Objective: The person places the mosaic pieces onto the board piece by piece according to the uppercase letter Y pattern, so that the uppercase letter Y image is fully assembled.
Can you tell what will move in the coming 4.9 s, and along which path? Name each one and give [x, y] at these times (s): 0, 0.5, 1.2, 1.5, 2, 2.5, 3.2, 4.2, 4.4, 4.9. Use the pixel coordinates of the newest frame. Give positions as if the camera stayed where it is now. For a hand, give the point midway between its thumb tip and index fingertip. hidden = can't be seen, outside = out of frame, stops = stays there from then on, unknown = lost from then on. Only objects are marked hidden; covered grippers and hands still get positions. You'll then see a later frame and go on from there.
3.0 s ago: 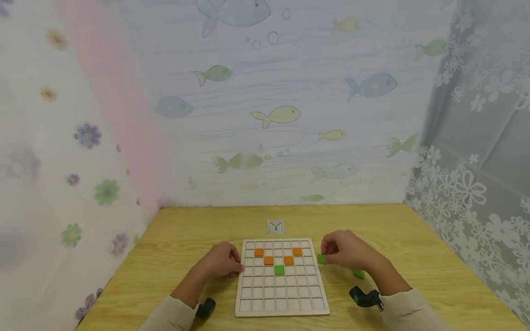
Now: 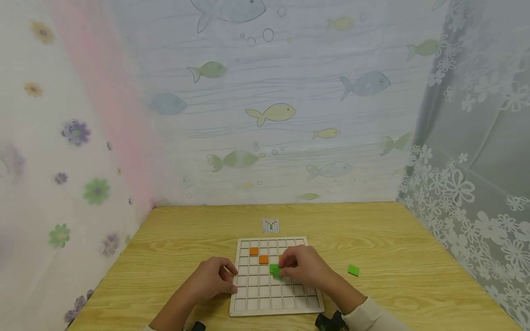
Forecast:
right hand: [276, 270] [274, 272] [274, 275] [273, 276] [273, 277] [273, 278] [272, 280] [273, 280] [272, 279] [278, 273]

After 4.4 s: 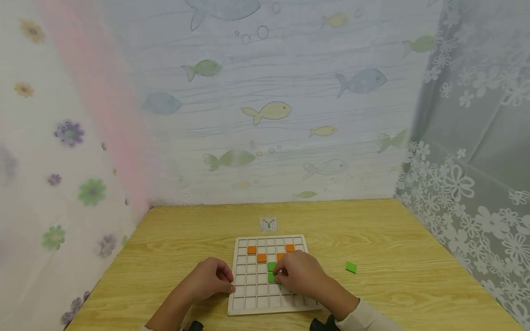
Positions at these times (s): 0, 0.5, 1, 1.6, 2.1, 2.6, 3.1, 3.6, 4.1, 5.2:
green square mosaic tile: [351, 268] [351, 268] [351, 268] [351, 268] [351, 268] [351, 268] [350, 267] [349, 267] [346, 267] [339, 264]
right hand: [271, 278] [276, 271] [301, 262] [330, 256] [352, 258] [357, 264] [352, 267] [350, 268] [347, 267] [339, 261]

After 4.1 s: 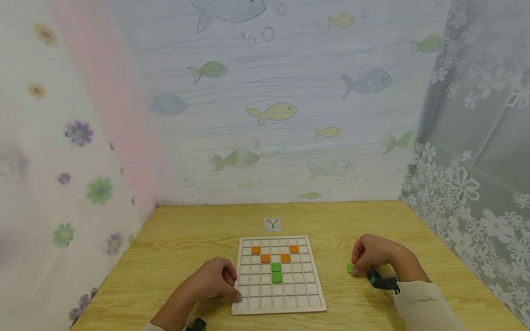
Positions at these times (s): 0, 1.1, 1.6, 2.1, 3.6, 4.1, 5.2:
green square mosaic tile: [351, 268] [343, 265] [338, 256] [332, 254] [303, 261] [287, 270] [278, 280]
right hand: [352, 268] [343, 262] [334, 254] [329, 254] [302, 259] [288, 268] [277, 277]

